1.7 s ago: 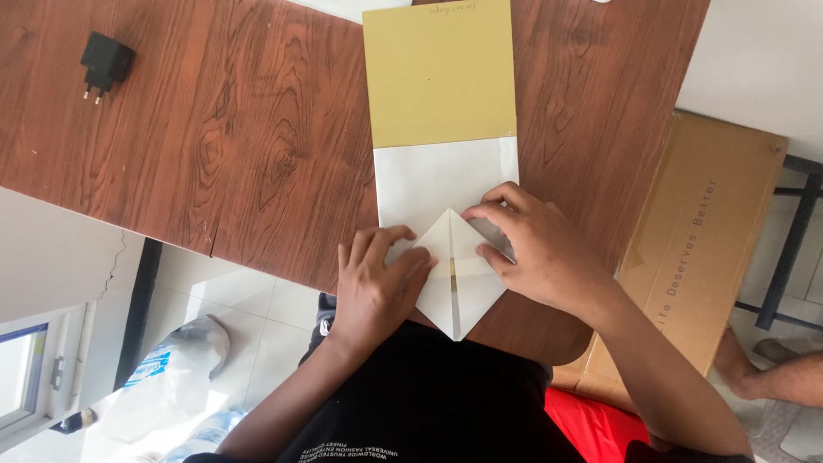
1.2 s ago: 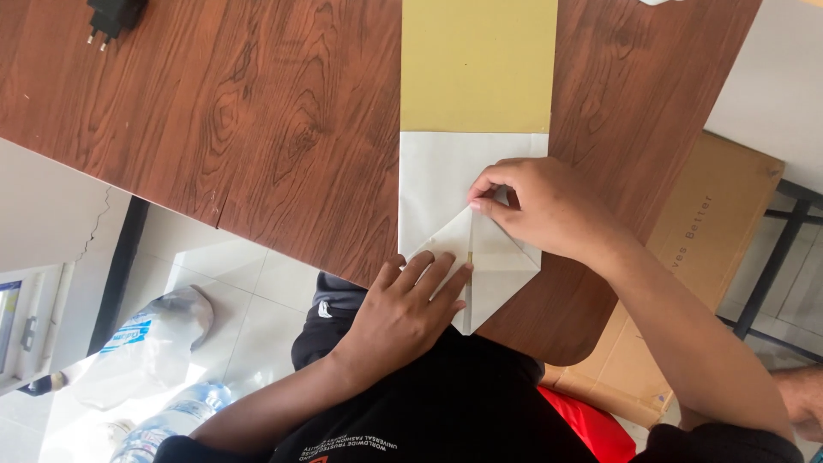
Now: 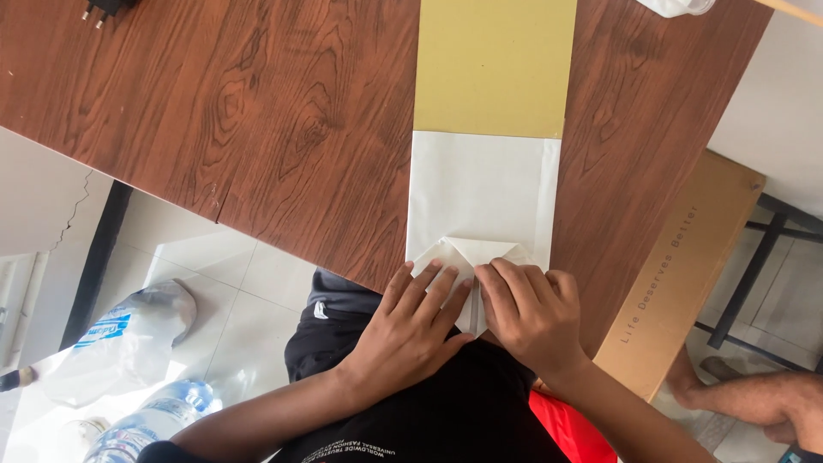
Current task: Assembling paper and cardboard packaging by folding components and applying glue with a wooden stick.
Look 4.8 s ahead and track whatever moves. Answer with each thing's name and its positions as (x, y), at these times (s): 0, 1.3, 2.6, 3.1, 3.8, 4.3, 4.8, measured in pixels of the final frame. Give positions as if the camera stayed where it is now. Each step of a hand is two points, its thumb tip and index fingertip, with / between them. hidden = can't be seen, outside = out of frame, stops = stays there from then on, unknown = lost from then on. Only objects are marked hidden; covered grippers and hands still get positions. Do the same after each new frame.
left hand: (476, 335)/(468, 283) (446, 236)/(447, 236) (440, 232)/(452, 246) (452, 269)/(468, 259) (441, 291)/(479, 267) (446, 287)/(476, 265) (453, 302)/(478, 270)
right hand: (490, 267)/(483, 269) (491, 274)/(480, 268) (488, 280)/(481, 279) (510, 295)/(494, 280) (483, 313)/(486, 264) (477, 318)/(488, 264) (729, 128)/(711, 115)

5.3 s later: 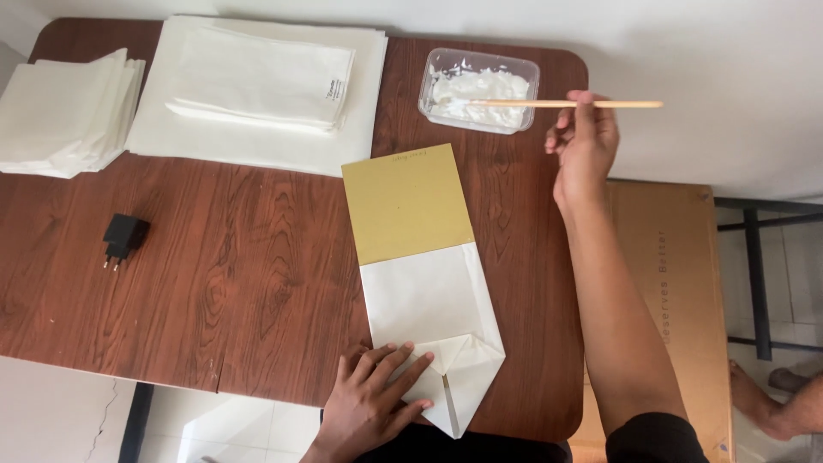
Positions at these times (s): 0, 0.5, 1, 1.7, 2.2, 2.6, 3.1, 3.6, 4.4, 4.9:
white paper bag: (433, 328) (429, 328) (420, 329) (437, 301) stops
wooden glue stick: (563, 103) (584, 123) (629, 203) (617, 424) outside outside outside outside outside outside
left hand: (430, 400)/(429, 356) (432, 391)/(418, 356) (402, 384)/(404, 357) (441, 392)/(433, 335) (434, 369)/(432, 341) (435, 370)/(432, 341) (436, 370)/(432, 339) (435, 368)/(432, 339) (437, 368)/(435, 338) (441, 360)/(467, 352)
right hand: (587, 94)/(571, 101) (596, 117)/(590, 126) (717, 282)/(735, 337) outside/(681, 444) outside outside outside outside outside outside

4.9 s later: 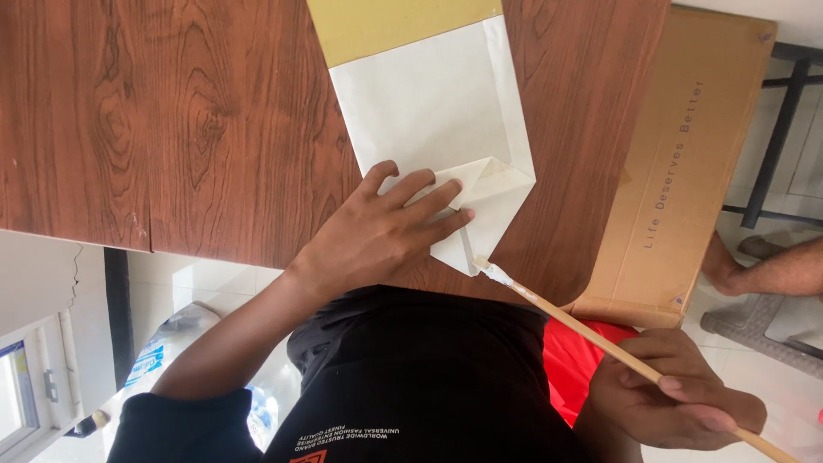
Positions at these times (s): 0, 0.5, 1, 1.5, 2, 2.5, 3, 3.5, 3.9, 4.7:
white paper bag: (437, 138) (440, 140) (442, 137) (442, 138) (445, 141) (444, 149) (442, 139) (435, 148) (429, 159) (426, 144)
wooden glue stick: (637, 365) (635, 366) (628, 362) (634, 375) (639, 363) (653, 367) (672, 383) outside outside hidden
left hand: (432, 219)/(467, 210) (438, 228)/(467, 210) (440, 232)/(467, 210) (442, 232)/(468, 211) (439, 238)/(470, 214) (439, 227)/(463, 207) (433, 219)/(457, 209) (421, 220)/(439, 222) (427, 208)/(443, 215) (441, 204)/(446, 198)
right hand: (729, 435)/(688, 386) (705, 416)/(656, 372) (697, 434)/(664, 383) (719, 430)/(665, 388) (715, 426)/(661, 379) (728, 430)/(685, 375) (724, 420)/(672, 373) outside outside (520, 251)/(519, 238)

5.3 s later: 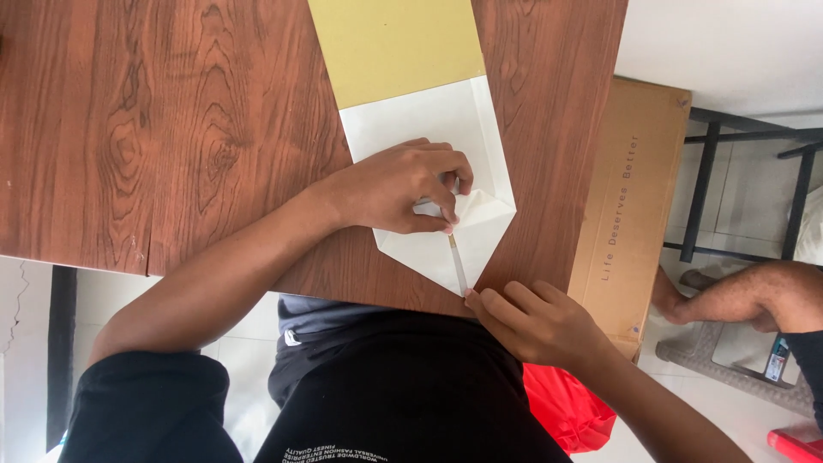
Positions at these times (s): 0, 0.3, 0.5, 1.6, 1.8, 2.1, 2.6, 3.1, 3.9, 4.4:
left hand: (449, 229)/(454, 224) (448, 227)/(454, 224) (440, 235)/(451, 223) (431, 240)/(450, 219) (432, 239)/(449, 218) (442, 263)/(446, 221) (451, 259)/(447, 252) (447, 259)/(456, 246) (457, 255)/(448, 255) (434, 257)/(457, 258)
right hand: (477, 296)/(483, 300) (475, 302)/(486, 303) (472, 293)/(484, 296) (476, 281)/(475, 273) (479, 285)/(473, 276) (467, 299)/(483, 293) (475, 294)/(469, 293) (481, 294)/(483, 299) (487, 259)/(487, 280) (489, 255)/(482, 270)

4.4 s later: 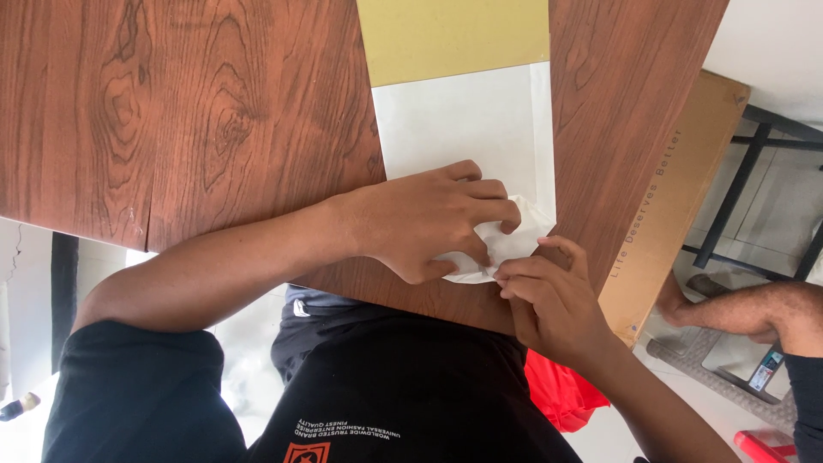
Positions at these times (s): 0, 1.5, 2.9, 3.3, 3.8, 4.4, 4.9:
left hand: (457, 270)/(483, 274) (453, 233)/(475, 214) (470, 253)/(486, 193) (484, 240)/(492, 201) (478, 240)/(480, 202) (472, 234)/(487, 202) (449, 265)/(489, 250)
right hand: (517, 275)/(509, 294) (484, 230)/(492, 250) (501, 256)/(525, 173) (490, 253)/(527, 175) (473, 297)/(490, 257) (441, 320)/(461, 264) (499, 291)/(502, 253)

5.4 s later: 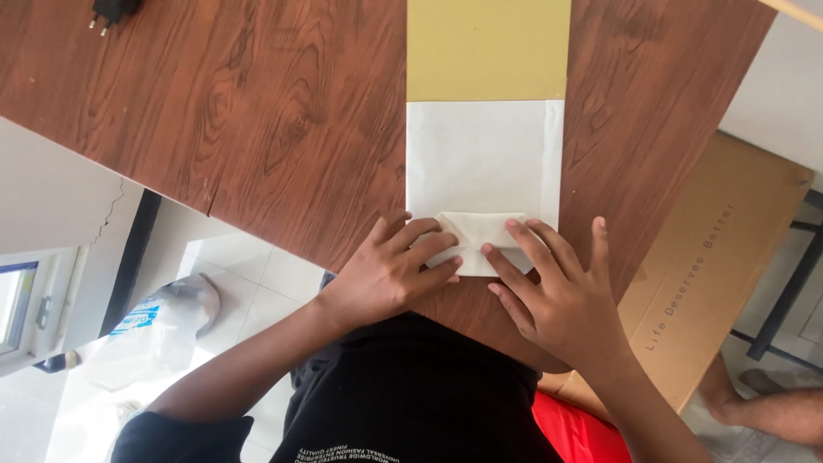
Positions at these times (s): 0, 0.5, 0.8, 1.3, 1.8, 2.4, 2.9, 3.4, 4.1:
white paper bag: (482, 185) (479, 181) (475, 183) (472, 182) (475, 178) (476, 215) (458, 298) (415, 323) (449, 364)
yellow cardboard template: (487, 49) (487, 49) (487, 49) (487, 49) (487, 49) (485, 61) (474, 145) (353, 111) (28, 402)
left hand: (457, 270)/(453, 260) (452, 264)/(449, 256) (467, 246)/(451, 236) (461, 240)/(465, 236) (459, 295)/(464, 257) (417, 290)/(464, 293) (417, 385)/(432, 381) (175, 398)/(196, 248) outside
right hand: (491, 277)/(483, 244) (484, 255)/(479, 242) (483, 249)/(487, 234) (483, 243)/(494, 242) (476, 291)/(482, 254) (527, 284)/(551, 263) (456, 388)/(431, 394) (416, 414)/(417, 378) (488, 446)/(492, 427)

